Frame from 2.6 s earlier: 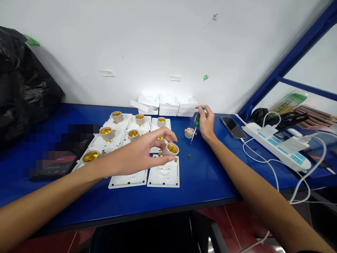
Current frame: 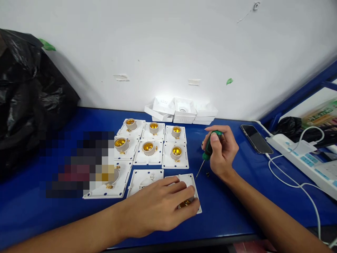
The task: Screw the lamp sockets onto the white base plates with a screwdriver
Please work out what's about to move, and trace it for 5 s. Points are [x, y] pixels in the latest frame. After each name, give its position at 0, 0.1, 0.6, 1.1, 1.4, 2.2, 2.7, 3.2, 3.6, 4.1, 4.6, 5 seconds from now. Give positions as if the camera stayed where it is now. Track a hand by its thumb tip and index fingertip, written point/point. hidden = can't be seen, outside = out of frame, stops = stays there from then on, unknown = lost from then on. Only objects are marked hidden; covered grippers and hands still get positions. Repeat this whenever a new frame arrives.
green-handled screwdriver: [207, 151] [208, 151] [213, 148] [213, 152] [212, 153] [211, 153] [212, 157] [221, 146] [214, 148] [220, 149] [213, 148] [212, 151]
ceramic and brass lamp socket: [185, 203] [184, 202] [188, 201] [185, 193] [184, 188] [182, 188] [182, 188] [182, 187] [182, 187] [182, 188] [183, 191] [183, 191]
small dark screw: hidden hidden hidden hidden hidden hidden hidden hidden hidden [195, 178] [187, 174] [185, 176]
left hand: [190, 204]/[196, 204] [188, 202]/[195, 203] [185, 203]/[196, 197] [189, 204]/[192, 191] [187, 199]/[192, 186] [184, 197]/[191, 188] [185, 198]/[189, 187] [184, 198]/[190, 188] [184, 198]/[190, 188] [189, 189]/[190, 179] [184, 176]/[190, 179] [184, 176]/[186, 182]
right hand: [212, 133]/[206, 132] [213, 132]/[207, 131] [217, 128]/[212, 129] [216, 132]/[211, 131] [215, 132]/[209, 132] [213, 135]/[208, 133] [202, 152]/[204, 144] [210, 139]/[214, 131] [203, 142]/[207, 133] [225, 130]/[233, 123] [220, 130]/[228, 126] [218, 133]/[228, 127]

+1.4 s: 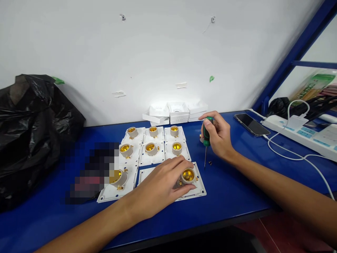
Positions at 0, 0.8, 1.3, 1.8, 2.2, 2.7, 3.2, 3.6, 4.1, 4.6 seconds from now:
green-handled screwdriver: [206, 139] [205, 139] [204, 139] [210, 130] [206, 133] [211, 132] [205, 134] [204, 136] stops
small dark screw: hidden hidden hidden hidden hidden [195, 163] [187, 161] [185, 163] [184, 163] [180, 164]
left hand: [193, 187]/[195, 173] [191, 186]/[194, 175] [191, 187]/[192, 176] [191, 188]/[194, 176] [190, 188]/[194, 176] [192, 176]/[192, 167] [185, 165]/[191, 166] [185, 165]/[188, 170] [182, 165]/[181, 173] [182, 163]/[178, 173]
right hand: [203, 120]/[200, 122] [203, 123]/[199, 122] [195, 138]/[194, 129] [200, 127]/[201, 118] [196, 131]/[196, 121] [210, 115]/[215, 108] [206, 116]/[213, 112] [204, 118]/[212, 113] [206, 120]/[216, 113] [206, 134]/[219, 112]

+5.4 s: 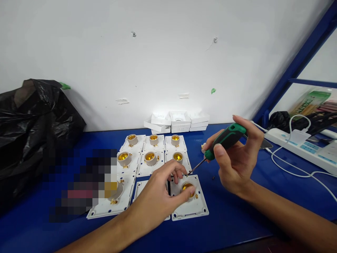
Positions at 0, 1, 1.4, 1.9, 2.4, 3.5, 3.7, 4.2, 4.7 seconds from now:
green-handled screwdriver: [217, 148] [203, 160] [202, 162] [204, 160] [203, 161] [201, 161] [197, 160] [198, 160] [190, 158]
small dark screw: [187, 174] [187, 187] [189, 190] [188, 188] [188, 188] hidden hidden hidden hidden
left hand: [192, 188]/[186, 180] [194, 203]/[194, 188] [194, 203]/[194, 187] [194, 202]/[193, 188] [194, 203]/[196, 185] [193, 203]/[196, 185] [193, 202]/[197, 184] [193, 202]/[197, 184] [193, 202]/[193, 188]
right hand: [212, 146]/[231, 120] [195, 168]/[209, 138] [193, 170]/[203, 141] [195, 170]/[210, 140] [194, 171]/[207, 140] [192, 172]/[201, 141] [191, 174]/[196, 139] [189, 172]/[196, 137] [186, 176]/[189, 138]

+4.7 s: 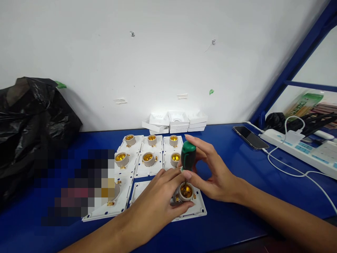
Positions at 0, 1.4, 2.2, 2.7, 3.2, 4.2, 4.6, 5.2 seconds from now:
green-handled screwdriver: [188, 159] [190, 162] [193, 161] [193, 161] [192, 161] [191, 167] [191, 168] [190, 172]
right hand: [184, 176]/[187, 139] [185, 177]/[190, 146] [186, 175]/[192, 145] [187, 175]/[191, 145] [186, 176]/[190, 145] [187, 181]/[187, 150] [188, 184]/[187, 154] [187, 189]/[186, 160]

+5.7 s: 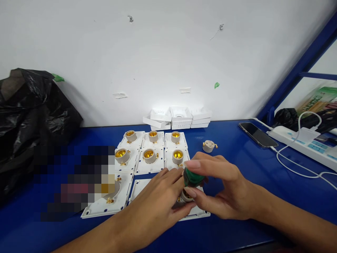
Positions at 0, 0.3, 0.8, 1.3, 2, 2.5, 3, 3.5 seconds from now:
green-handled screwdriver: [192, 177] [191, 176] [190, 176] [190, 176] [190, 178] [190, 180] [189, 184] [189, 184]
left hand: [190, 199]/[201, 185] [191, 199]/[199, 187] [190, 199]/[194, 192] [192, 200]/[198, 190] [194, 199]/[196, 190] [193, 200]/[197, 194] [190, 198]/[195, 197] [190, 200]/[194, 199]
right hand: [190, 192]/[186, 166] [190, 193]/[185, 167] [189, 193]/[182, 168] [188, 194]/[180, 169] [189, 192]/[179, 170] [188, 195]/[176, 173] [187, 196]/[172, 176] [189, 197]/[173, 177]

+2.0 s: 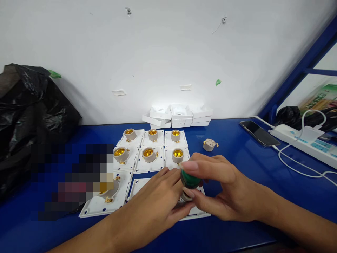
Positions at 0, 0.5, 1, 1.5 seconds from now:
green-handled screwdriver: [190, 178] [190, 181] [189, 184] [189, 185]
left hand: [194, 199]/[196, 190] [193, 199]/[197, 194] [190, 198]/[195, 196] [190, 199]/[194, 199]
right hand: [189, 192]/[178, 171] [188, 195]/[175, 173] [187, 196]/[171, 177] [189, 197]/[172, 177]

